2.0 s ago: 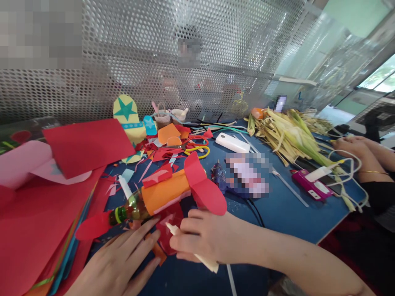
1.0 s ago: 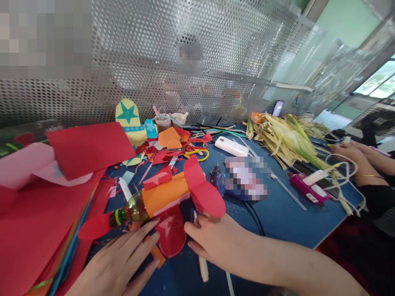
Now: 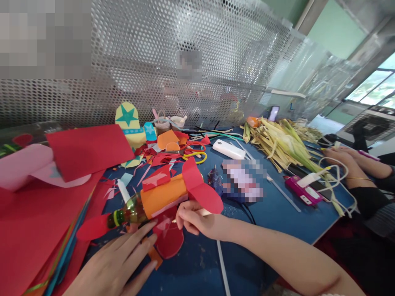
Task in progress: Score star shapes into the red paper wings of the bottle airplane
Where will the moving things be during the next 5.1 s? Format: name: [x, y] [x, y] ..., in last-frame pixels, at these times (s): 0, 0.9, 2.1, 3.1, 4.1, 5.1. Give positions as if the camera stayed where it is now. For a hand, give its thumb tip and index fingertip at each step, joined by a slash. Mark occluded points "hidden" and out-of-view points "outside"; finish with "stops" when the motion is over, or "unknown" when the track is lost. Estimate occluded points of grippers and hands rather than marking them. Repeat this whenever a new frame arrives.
right hand: [176, 211]/[181, 228] [176, 222]/[184, 217] [176, 227]/[182, 221] [177, 229]/[183, 222] [176, 227]/[183, 221] [178, 222]/[184, 223]

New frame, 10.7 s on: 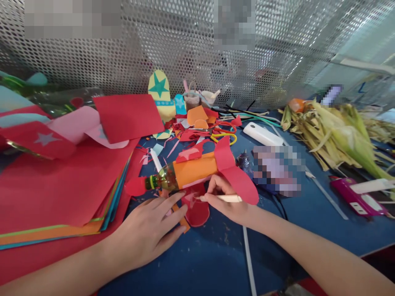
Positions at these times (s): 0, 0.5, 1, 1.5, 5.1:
cream pen-shaped craft knife: [220, 198] [221, 200] [222, 198] [222, 199] [260, 216]
right hand: [204, 197]/[214, 196] [203, 197]/[212, 197] [205, 195]/[214, 197] [205, 196]/[214, 198] [254, 212]/[266, 225]

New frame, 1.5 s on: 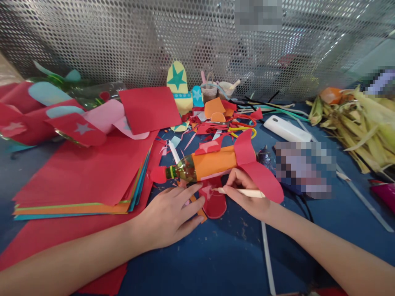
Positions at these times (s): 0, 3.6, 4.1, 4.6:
cream pen-shaped craft knife: [241, 192] [290, 212] [292, 225] hidden
bottle airplane with orange body and red wings: [214, 164] [216, 155] stops
right hand: [223, 188]/[232, 191] [283, 208]/[298, 223] [270, 196]/[278, 163] [246, 246]/[236, 223]

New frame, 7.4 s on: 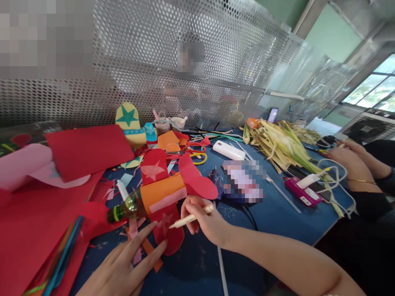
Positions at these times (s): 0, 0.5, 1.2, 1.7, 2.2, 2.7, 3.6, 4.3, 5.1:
left hand: [129, 269]/[162, 248] [135, 267]/[166, 248] [144, 270]/[167, 251] [144, 274]/[167, 254] [141, 275]/[166, 256] [140, 272]/[166, 253] [137, 269]/[167, 250] [136, 266]/[166, 250] [136, 266]/[167, 248]
right hand: [185, 205]/[186, 221] [181, 207]/[185, 221] [180, 216]/[187, 223] [178, 221]/[186, 224] [178, 221]/[186, 224] [178, 222]/[185, 224] [179, 216]/[184, 218] [178, 213]/[182, 217] [178, 211]/[183, 217]

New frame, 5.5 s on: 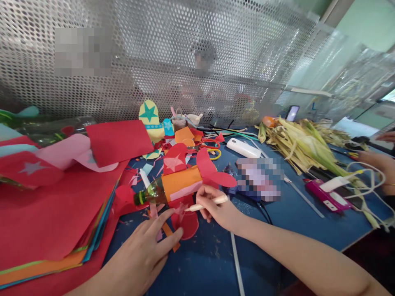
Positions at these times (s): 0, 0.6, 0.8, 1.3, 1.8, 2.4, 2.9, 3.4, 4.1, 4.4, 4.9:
left hand: [155, 241]/[184, 232] [161, 247]/[184, 233] [164, 247]/[185, 234] [165, 247]/[186, 236] [164, 249]/[186, 235] [167, 251]/[186, 236] [164, 249]/[186, 235] stops
right hand: [196, 198]/[200, 205] [197, 200]/[202, 205] [196, 204]/[202, 209] [195, 204]/[203, 209] [195, 206]/[204, 209] [196, 205]/[205, 210] [196, 205]/[204, 210] [196, 205]/[204, 210] [196, 203]/[205, 209] [197, 204]/[205, 209] [195, 208]/[204, 212]

